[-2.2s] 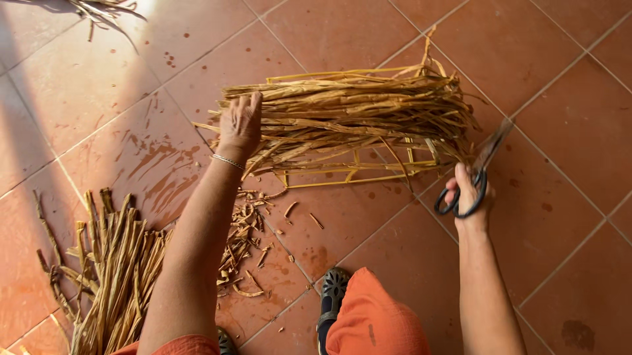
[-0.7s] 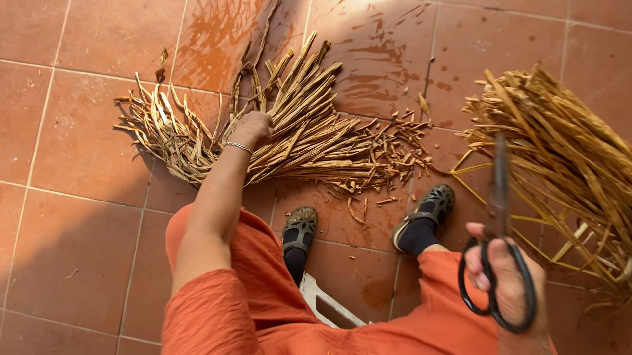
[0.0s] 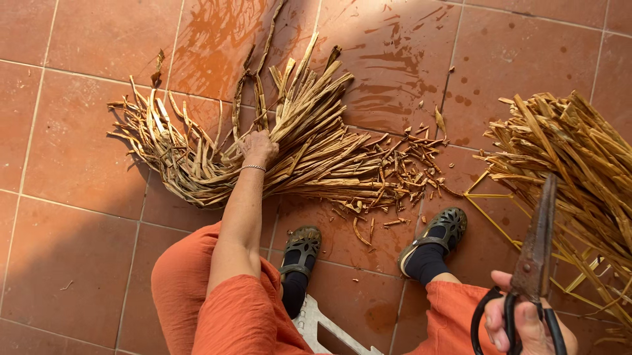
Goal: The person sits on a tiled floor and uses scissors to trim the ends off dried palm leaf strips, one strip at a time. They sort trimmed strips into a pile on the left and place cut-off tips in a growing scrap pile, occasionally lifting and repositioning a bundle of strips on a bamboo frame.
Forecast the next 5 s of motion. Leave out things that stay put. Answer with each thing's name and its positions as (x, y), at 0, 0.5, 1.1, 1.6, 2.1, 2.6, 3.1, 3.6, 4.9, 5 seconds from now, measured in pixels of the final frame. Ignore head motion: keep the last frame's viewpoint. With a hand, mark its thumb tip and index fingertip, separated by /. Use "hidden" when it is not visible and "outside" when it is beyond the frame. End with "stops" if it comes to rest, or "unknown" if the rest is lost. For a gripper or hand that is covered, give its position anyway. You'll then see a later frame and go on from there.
black-handled metal scissors: (529, 276) (506, 271) (514, 289) (493, 271) (536, 256) (469, 241) (446, 242) (511, 265) (431, 258) (431, 256)
small bunch of dried palm strips: (279, 131) (284, 160) (293, 149) (302, 139) (420, 251) (411, 259) (401, 262) (403, 278) (374, 260) (374, 259)
left hand: (273, 147)/(269, 145) (274, 172)/(274, 169) (301, 164)/(298, 142) (313, 142)/(311, 128) (400, 271)/(413, 264) (425, 216)/(434, 219) (418, 219)/(421, 211) (428, 251)/(432, 249) (412, 215)/(414, 213) (412, 212)/(412, 211)
right hand: (525, 308)/(505, 283) (499, 290)/(477, 261) (508, 308)/(489, 279) (468, 288)/(464, 263) (479, 255)/(502, 239) (425, 247)/(444, 229) (414, 249)/(428, 229) (460, 262)/(482, 250) (425, 274)/(415, 251) (422, 271)/(415, 256)

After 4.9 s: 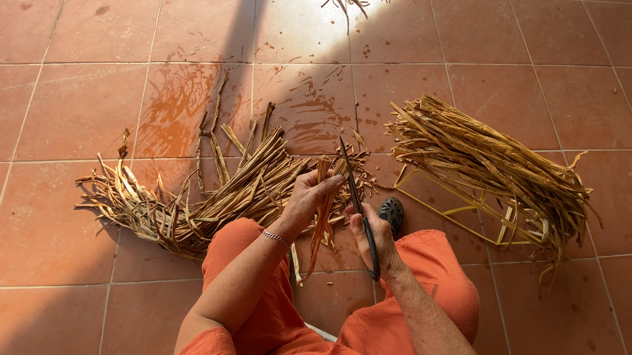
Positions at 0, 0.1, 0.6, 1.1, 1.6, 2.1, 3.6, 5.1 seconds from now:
black-handled metal scissors: (358, 207) (359, 207) (383, 196) (396, 192) (397, 193) (401, 194) (354, 209) (353, 206)
small bunch of dried palm strips: (321, 222) (321, 222) (334, 228) (337, 232) (331, 229) (341, 231) (324, 219) (319, 224)
left hand: (336, 179)/(339, 180) (335, 177)/(338, 180) (351, 197)/(353, 190) (360, 209)/(363, 195) (355, 201)/(355, 199) (357, 202)/(364, 202) (334, 178)/(339, 177) (334, 178)/(336, 180)
right hand: (355, 214)/(350, 211) (354, 215)/(352, 215) (353, 208)/(369, 192) (371, 203)/(381, 188) (364, 202)/(383, 189) (369, 203)/(382, 191) (344, 219)/(356, 206) (350, 218)/(346, 202)

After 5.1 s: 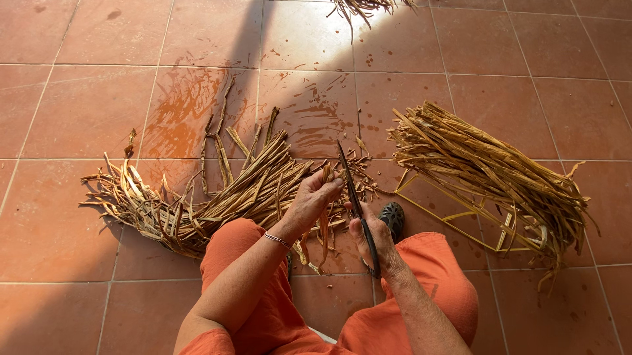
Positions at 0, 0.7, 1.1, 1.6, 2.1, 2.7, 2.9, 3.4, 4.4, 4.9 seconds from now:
black-handled metal scissors: (357, 207) (355, 209) (352, 214) (357, 213) (359, 206) (383, 197) (382, 196) (448, 194) (372, 294) (369, 305)
small bunch of dried palm strips: (323, 225) (324, 225) (322, 222) (325, 224) (326, 228) (330, 233) (334, 234) (348, 207) (297, 209) (286, 206)
left hand: (338, 180)/(340, 182) (334, 179)/(339, 179) (328, 172)/(331, 174) (335, 179)/(339, 181) (343, 188)/(344, 193) (348, 216)/(360, 183) (352, 222)/(362, 181) (333, 206)/(355, 223) (249, 129)/(257, 127) (246, 117)/(256, 115)
right hand: (353, 218)/(349, 204) (359, 219)/(347, 204) (356, 223)/(347, 205) (356, 222)/(351, 218) (358, 215)/(353, 214) (357, 209)/(370, 192) (354, 210)/(367, 193) (407, 201)/(420, 189) (371, 308)/(365, 293) (365, 311)/(364, 301)

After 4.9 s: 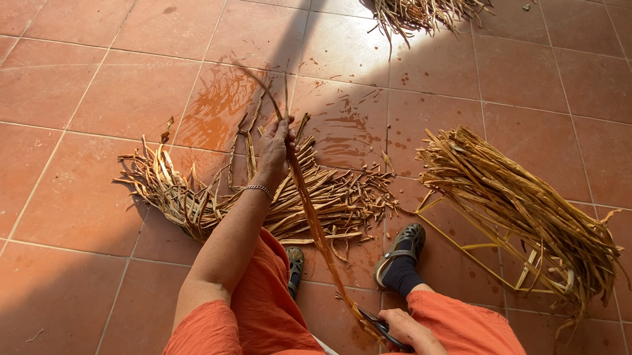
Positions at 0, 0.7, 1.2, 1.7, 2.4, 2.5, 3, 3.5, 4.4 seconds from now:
black-handled metal scissors: (377, 325) (402, 245) (410, 243) (415, 244) (416, 245) (407, 246) (403, 242) (430, 238) outside
small bunch of dried palm strips: (309, 212) (323, 217) (325, 221) (322, 219) (322, 218) (323, 217) (322, 219) (336, 236) (511, 281)
left hand: (285, 120)/(294, 120) (360, 184)/(363, 198) (366, 198)/(364, 211) (361, 200)/(357, 211) (357, 194)/(354, 206) (356, 190)/(355, 203) (358, 196)/(355, 208) (373, 222)/(384, 217) (349, 267)/(345, 260)
right hand: (374, 331)/(373, 321) (407, 256)/(389, 240) (408, 251)/(396, 247) (424, 253)/(402, 233) (429, 254)/(400, 238) (419, 258)/(396, 236) (407, 254)/(391, 244) (406, 244)/(408, 238) (624, 299)/outside

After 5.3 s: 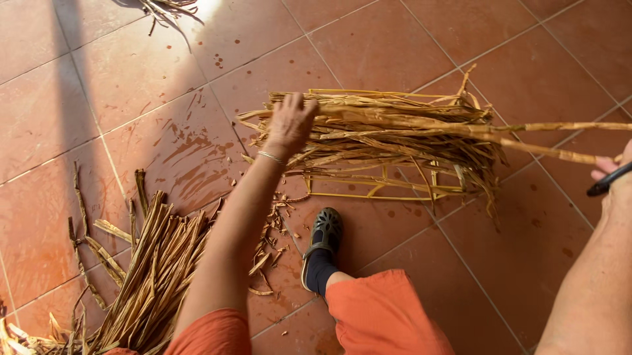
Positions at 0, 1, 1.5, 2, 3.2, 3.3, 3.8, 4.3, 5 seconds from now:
black-handled metal scissors: (610, 178) (564, 196) (378, 248) (336, 257) (291, 270) (291, 272) (286, 277) (292, 267) (284, 283)
small bunch of dried palm strips: hidden hidden hidden (204, 279) (241, 303) (239, 303) (240, 308) stops
left hand: (310, 115)/(312, 106) (244, 155)/(248, 134) (216, 261)/(215, 256) (230, 269)/(221, 260) (253, 273)/(256, 268) (252, 274)/(255, 268) (253, 278)/(255, 275) (248, 277)/(254, 275) (237, 271)/(248, 264)
right hand: outside/(620, 136) (575, 200)/(544, 200) (398, 256)/(366, 257) (337, 257)/(329, 264) (289, 284)/(285, 267) (287, 287)/(284, 266) (283, 293)/(284, 270) (286, 282)/(287, 277) (280, 296)/(281, 273)

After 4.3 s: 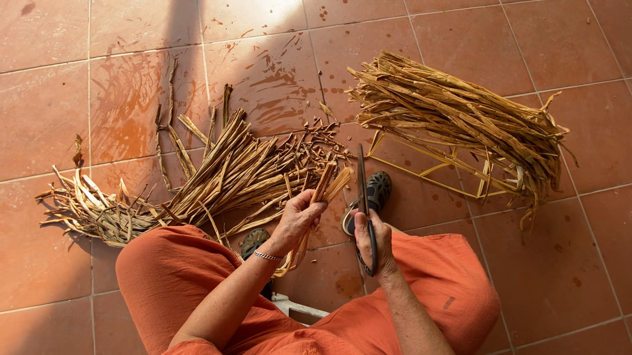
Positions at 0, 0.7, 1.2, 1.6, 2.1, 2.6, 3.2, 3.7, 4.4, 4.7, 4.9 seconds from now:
black-handled metal scissors: (363, 205) (348, 217) (351, 213) (350, 210) (341, 218) (342, 218) (342, 218) (344, 212) (342, 217) stops
right hand: (359, 213)/(353, 213) (347, 224)/(343, 210) (350, 218)/(345, 215) (347, 219)/(343, 209) (341, 227)/(338, 216) (338, 226)/(337, 224) (339, 224)/(337, 224) (345, 221)/(338, 210) (342, 227)/(337, 218) stops

